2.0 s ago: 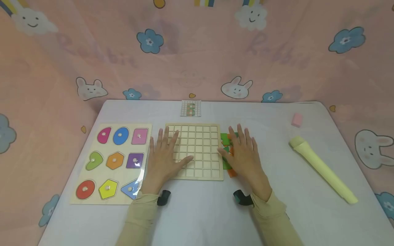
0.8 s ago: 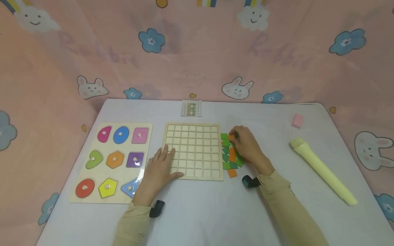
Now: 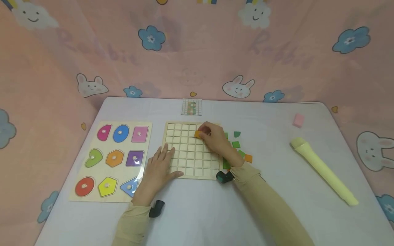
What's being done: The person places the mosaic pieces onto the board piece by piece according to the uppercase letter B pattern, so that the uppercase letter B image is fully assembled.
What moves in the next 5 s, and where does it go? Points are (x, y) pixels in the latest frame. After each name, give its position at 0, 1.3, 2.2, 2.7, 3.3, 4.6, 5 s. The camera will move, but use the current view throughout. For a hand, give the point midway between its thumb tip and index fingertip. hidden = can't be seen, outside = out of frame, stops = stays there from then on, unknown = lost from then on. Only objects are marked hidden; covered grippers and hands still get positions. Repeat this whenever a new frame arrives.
orange square tile: (198, 135) (184, 134) stops
light green square tile: (225, 135) (225, 135) (225, 135) (225, 135) (225, 136) (195, 133) (192, 133)
right hand: (204, 132) (191, 132) (221, 133) (230, 136) (231, 136) (201, 132) (199, 132)

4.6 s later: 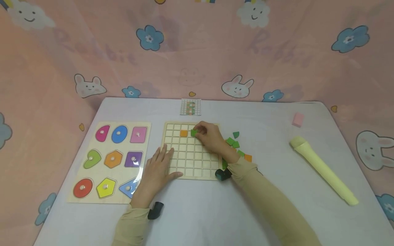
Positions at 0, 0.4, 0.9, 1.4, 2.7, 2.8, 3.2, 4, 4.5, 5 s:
dark green quarter-circle tile: (236, 135) (236, 135) (236, 135) (236, 135) (237, 133) (234, 133) (227, 129) (209, 131) (198, 133) (198, 134)
right hand: (200, 132) (198, 132) (197, 132) (210, 134) (241, 133) (238, 132) (231, 130) (216, 132) (204, 133) (205, 133)

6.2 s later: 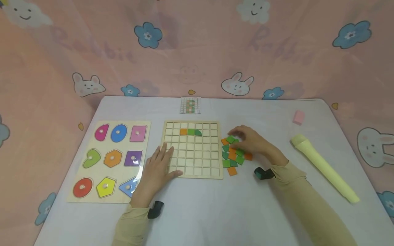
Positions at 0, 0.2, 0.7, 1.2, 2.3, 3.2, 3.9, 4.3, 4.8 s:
light green square tile: (231, 139) (231, 139) (229, 137) (229, 138) (221, 139) (186, 139) stops
right hand: (234, 140) (236, 140) (235, 137) (233, 139) (227, 136) (193, 139) (190, 138) (199, 138) (219, 139)

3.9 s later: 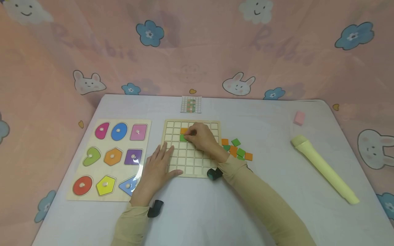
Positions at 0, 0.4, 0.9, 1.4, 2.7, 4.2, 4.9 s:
orange square tile: (225, 141) (225, 141) (225, 141) (225, 141) (223, 135) (199, 138) (199, 138)
right hand: (190, 137) (199, 138) (220, 139) (228, 142) (227, 135) (205, 138) (207, 139)

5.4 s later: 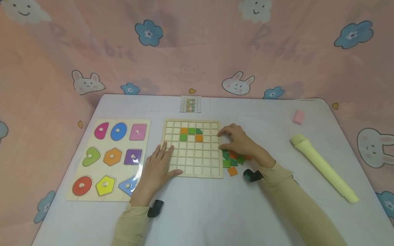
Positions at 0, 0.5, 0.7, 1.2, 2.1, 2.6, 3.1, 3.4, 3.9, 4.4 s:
orange square tile: (233, 149) (233, 149) (233, 149) (233, 148) (214, 139) (192, 142) (185, 142) stops
right hand: (223, 141) (237, 147) (239, 148) (238, 149) (219, 137) (198, 141) (191, 141) (189, 143) (194, 144) (214, 144)

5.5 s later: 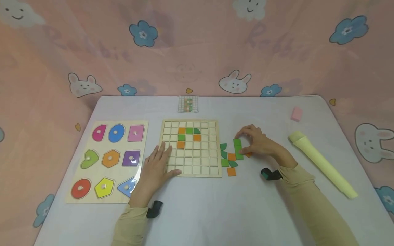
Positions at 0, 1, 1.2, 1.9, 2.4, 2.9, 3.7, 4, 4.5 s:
light green square tile: (237, 143) (219, 137) (210, 138) (189, 144) stops
right hand: (243, 146) (225, 135) (215, 137) (195, 143) (195, 144) (207, 144) (237, 146) (236, 149) (229, 148)

